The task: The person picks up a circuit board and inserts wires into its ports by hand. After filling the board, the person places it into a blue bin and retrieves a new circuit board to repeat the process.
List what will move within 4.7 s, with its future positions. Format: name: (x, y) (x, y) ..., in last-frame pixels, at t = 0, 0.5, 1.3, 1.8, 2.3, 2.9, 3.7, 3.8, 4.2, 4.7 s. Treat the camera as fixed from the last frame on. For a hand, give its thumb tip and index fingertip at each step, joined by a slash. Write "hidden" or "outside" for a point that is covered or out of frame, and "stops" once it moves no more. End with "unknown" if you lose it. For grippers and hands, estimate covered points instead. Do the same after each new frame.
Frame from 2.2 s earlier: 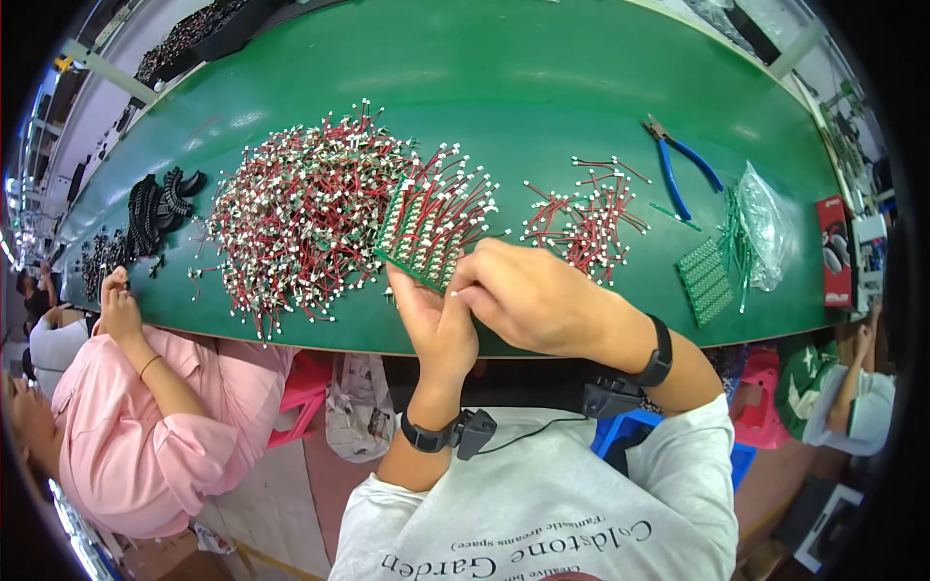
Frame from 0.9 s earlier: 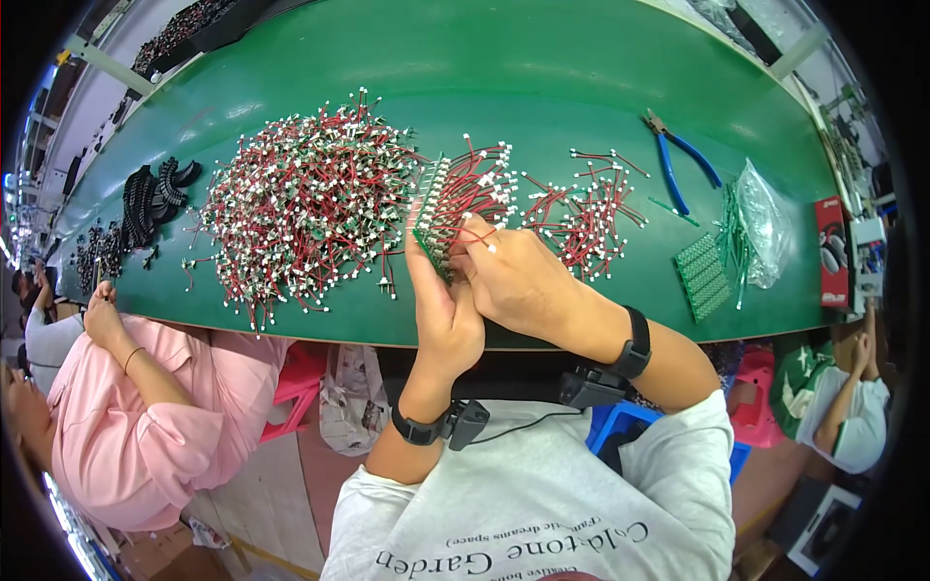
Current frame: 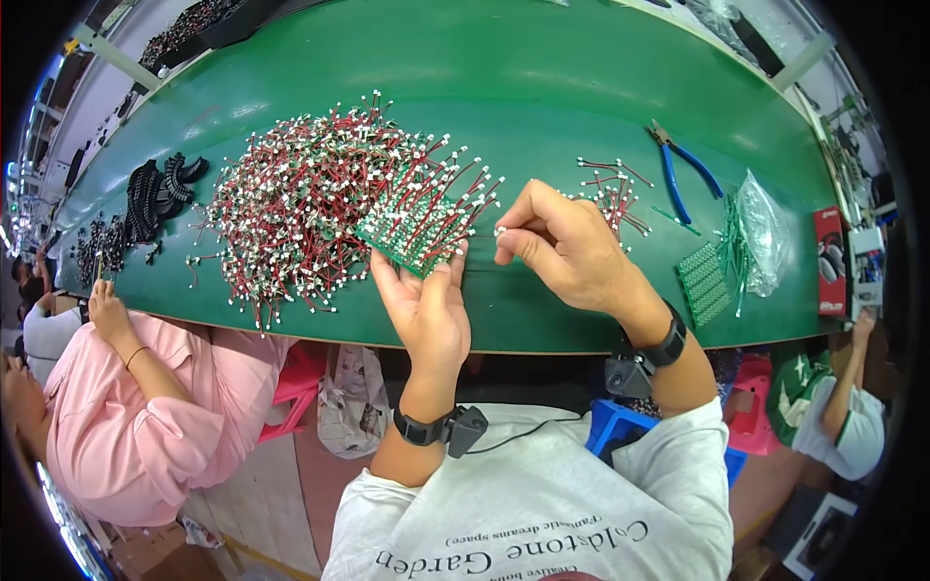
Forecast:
green circuit board filled with red wires: (414, 222) (413, 223) (440, 224) (457, 223) (446, 225) (410, 220) (428, 223) (433, 224) (446, 216) (461, 218)
red wire with white connectors: (516, 229) (475, 265) (481, 254) (493, 266) (481, 262) (473, 232) hidden hidden hidden hidden
left hand: (445, 266)/(382, 220) (445, 266)/(381, 223) (464, 270)/(404, 220) (470, 269)/(426, 215) (468, 269)/(415, 217) (444, 262)/(403, 224) (461, 260)/(422, 220) (462, 259)/(428, 218) (469, 260)/(449, 221) (473, 261)/(448, 220)
right hand: (504, 235)/(507, 226) (480, 273)/(481, 264) (481, 259)/(474, 247) (484, 265)/(485, 253) (480, 259)/(489, 250) (535, 181)/(539, 174) (481, 258)/(482, 252) stops

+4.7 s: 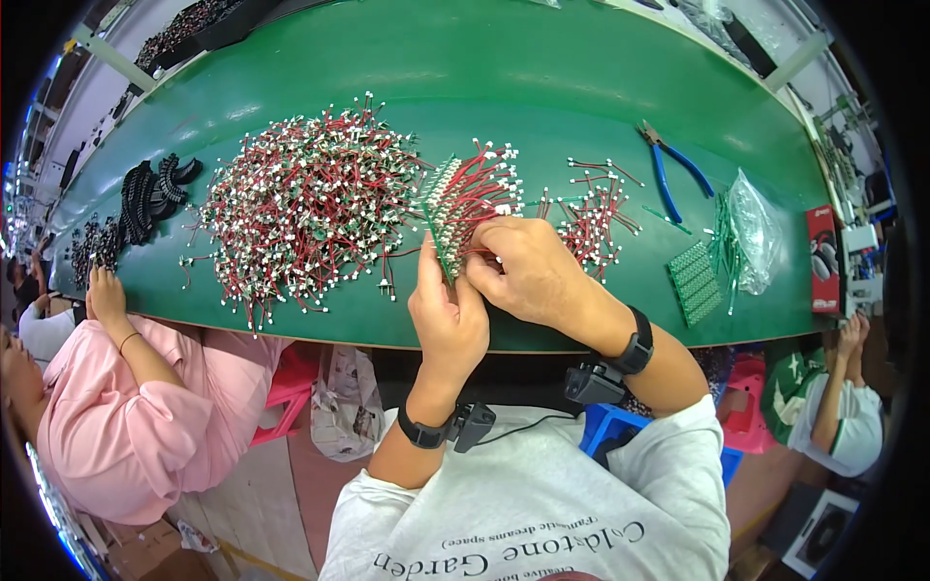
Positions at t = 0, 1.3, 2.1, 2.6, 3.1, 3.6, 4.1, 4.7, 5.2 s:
green circuit board filled with red wires: (450, 218) (407, 222) (442, 201) (442, 206) (459, 203) (465, 203) (459, 201) (440, 204) (423, 201)
red wire with white connectors: (481, 256) (466, 243) (460, 250) (459, 241) (475, 252) (477, 254) (474, 251) (463, 256) hidden
red wire with white connectors: (589, 164) (589, 164) (589, 164) (589, 164) (589, 164) (589, 164) (589, 164) (581, 153) (575, 143)
left hand: (463, 260)/(437, 221) (437, 258)/(404, 223) (443, 258)/(424, 223) (430, 257)/(421, 230) (443, 262)/(430, 232) (445, 263)/(438, 232) (443, 261)/(434, 233) (421, 259)/(411, 234) (412, 257)/(401, 232)
right hand: (475, 260)/(476, 249) (505, 228)/(488, 220) (468, 263)/(476, 258) (478, 255)/(481, 251) (472, 260)/(481, 255) (472, 258)/(480, 254) (477, 251)/(480, 248) (548, 167)/(553, 158) (564, 147)/(565, 140)

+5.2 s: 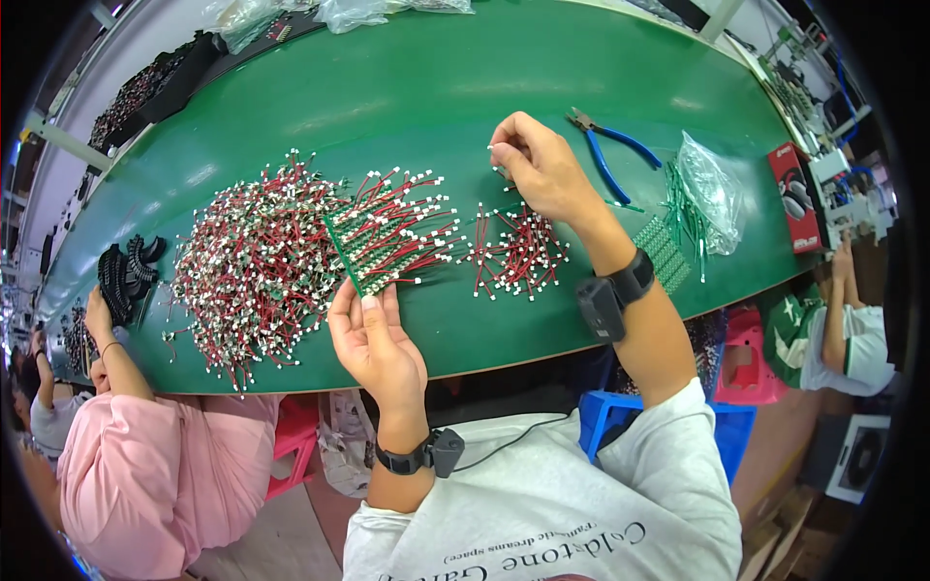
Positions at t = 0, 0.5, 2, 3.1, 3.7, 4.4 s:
green circuit board filled with red wires: (366, 243) (367, 242) (387, 238) (404, 238) (394, 238) (391, 238)
red wire with white connectors: (504, 151) (453, 214) (415, 265) (420, 277) (416, 276) (418, 270)
left hand: (365, 298)/(352, 276) (373, 297)/(356, 276) (396, 301)/(377, 279) (395, 303)/(387, 281) (387, 302)/(376, 284) (389, 303)/(379, 284)
right hand: (496, 157)/(496, 149) (452, 217)/(445, 207) (409, 287)/(420, 274) (414, 289)/(424, 281) (410, 288)/(417, 285) (409, 285)/(415, 282)

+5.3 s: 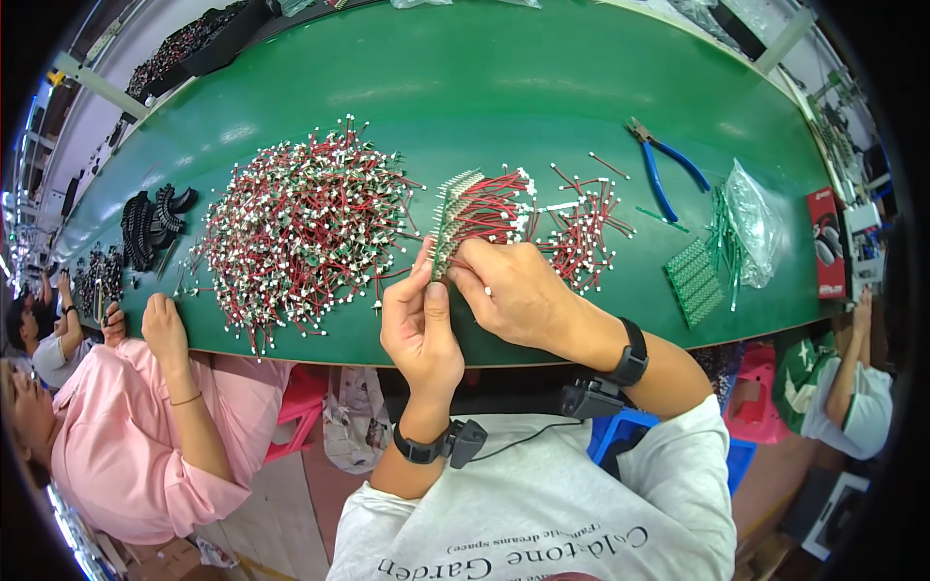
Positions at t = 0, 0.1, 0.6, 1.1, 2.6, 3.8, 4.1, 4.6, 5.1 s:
green circuit board filled with red wires: (452, 222) (449, 221) (429, 222) (422, 219) (453, 223) (460, 236) (553, 339) (686, 382) hidden
red wire with white connectors: hidden hidden hidden (540, 178) (466, 272) (462, 307) hidden hidden hidden
left hand: (433, 287)/(429, 268) (432, 285)/(427, 268) (410, 281)/(400, 261) (412, 280)/(401, 259) (451, 287)/(439, 267) (415, 289)/(412, 265) (482, 365)/(489, 339) (555, 394)/(567, 381) (569, 388)/(578, 378)
right hand: (458, 274)/(470, 268) (457, 272)/(468, 268) (530, 175)/(542, 177) (543, 165)/(537, 160) (471, 278)/(484, 273) (631, 302)/(628, 285) (597, 404)/(598, 349) (681, 387)/(674, 381) (681, 384)/(675, 381)

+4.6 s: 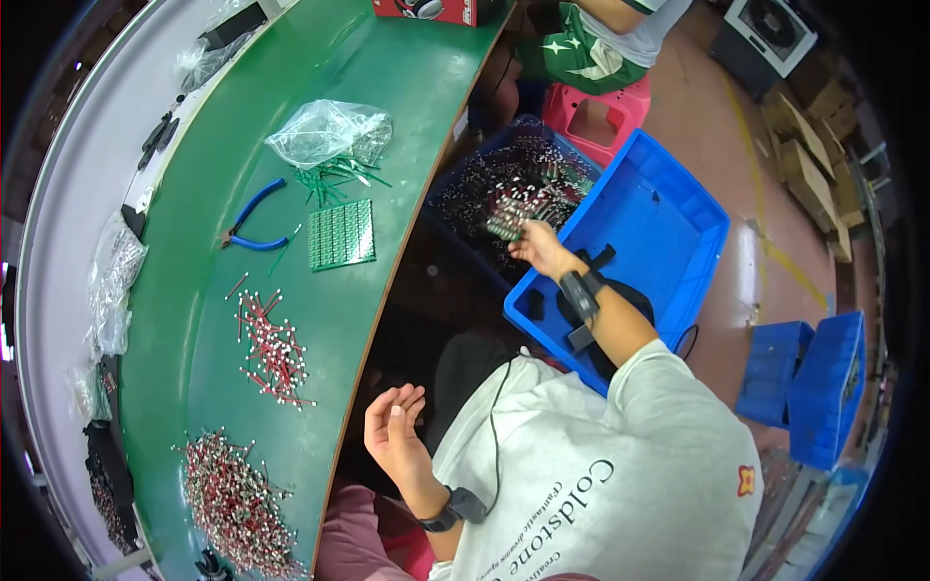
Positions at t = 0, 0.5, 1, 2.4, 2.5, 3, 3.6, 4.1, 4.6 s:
green circuit board with empty white ports: (341, 235) (341, 235) (341, 235) (288, 337) (285, 416) (284, 457) (267, 490) (270, 472) (269, 449)
red wire with white connectors: (237, 285) (237, 285) (237, 285) (237, 285) (237, 285) (237, 285) (237, 285) (230, 283) (218, 277)
left hand: (396, 406)/(394, 388) (411, 382)/(409, 368) (450, 387)/(445, 369) (323, 483)/(302, 474) (310, 483)/(282, 471) (284, 488)/(266, 451) (270, 512)/(224, 493) (252, 507)/(242, 434) (239, 482)/(241, 420)
right hand: (518, 221)/(508, 228) (526, 213)/(523, 216) (436, 299)/(431, 294) (314, 348)/(273, 302) (287, 410)/(274, 384) (274, 411)/(271, 450) (285, 465)/(286, 475) (239, 288)/(232, 279) (220, 275)/(218, 273)

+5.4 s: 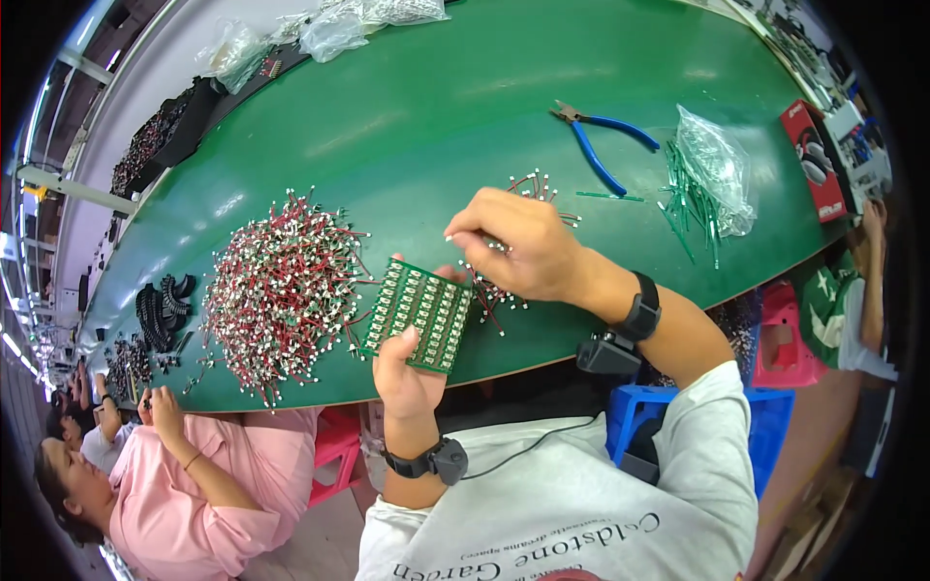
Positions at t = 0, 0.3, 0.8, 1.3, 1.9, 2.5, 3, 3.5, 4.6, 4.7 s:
green circuit board with empty white ports: (418, 317) (435, 326) (448, 329) (450, 329) (459, 330) (425, 330) (425, 331) (414, 334) (438, 330) (437, 331)
red wire with white connectors: (462, 238) (449, 271) (455, 279) (456, 283) (456, 281) (424, 265) (424, 264) (399, 270) (443, 263) (444, 264)
red wire with white connectors: hidden hidden hidden hidden hidden hidden (473, 285) (462, 296) (444, 290) (446, 291)
left hand: (414, 327)/(406, 264) (430, 337)/(413, 266) (457, 343)/(433, 276) (467, 343)/(436, 277) (491, 345)/(443, 282) (427, 336)/(396, 281) (430, 336)/(396, 281) (413, 339)/(382, 289) (451, 349)/(414, 286) (451, 349)/(413, 287)
right hand: (465, 236)/(460, 231) (449, 271)/(447, 262) (451, 283)/(460, 277) (459, 287)/(468, 283) (468, 286)/(469, 280) (487, 224)/(470, 211) (487, 275)/(473, 270) (471, 286)/(465, 282) (443, 295)/(447, 288) (445, 294)/(448, 288)

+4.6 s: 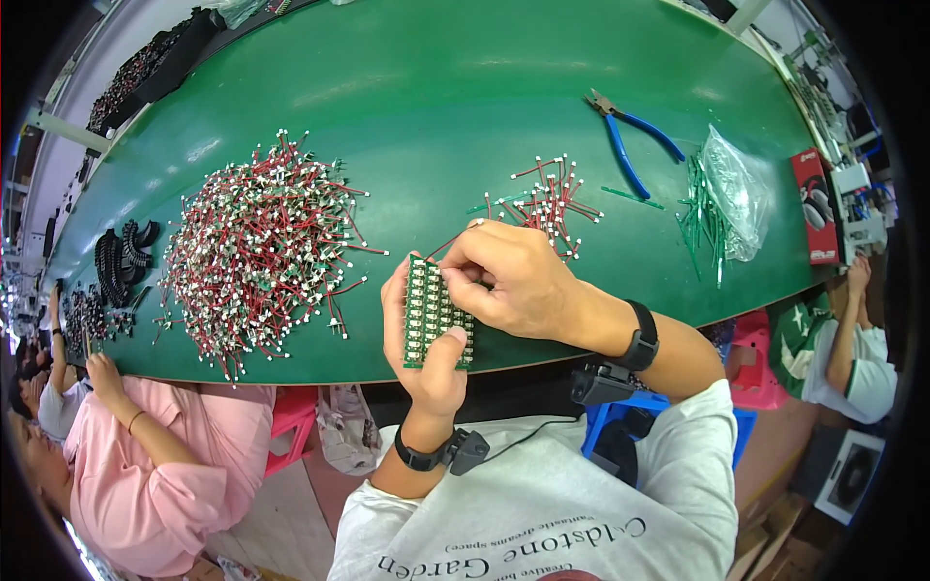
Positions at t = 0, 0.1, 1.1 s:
right hand: (452, 275)/(457, 268) (454, 275)/(459, 268) (471, 271)/(475, 262)

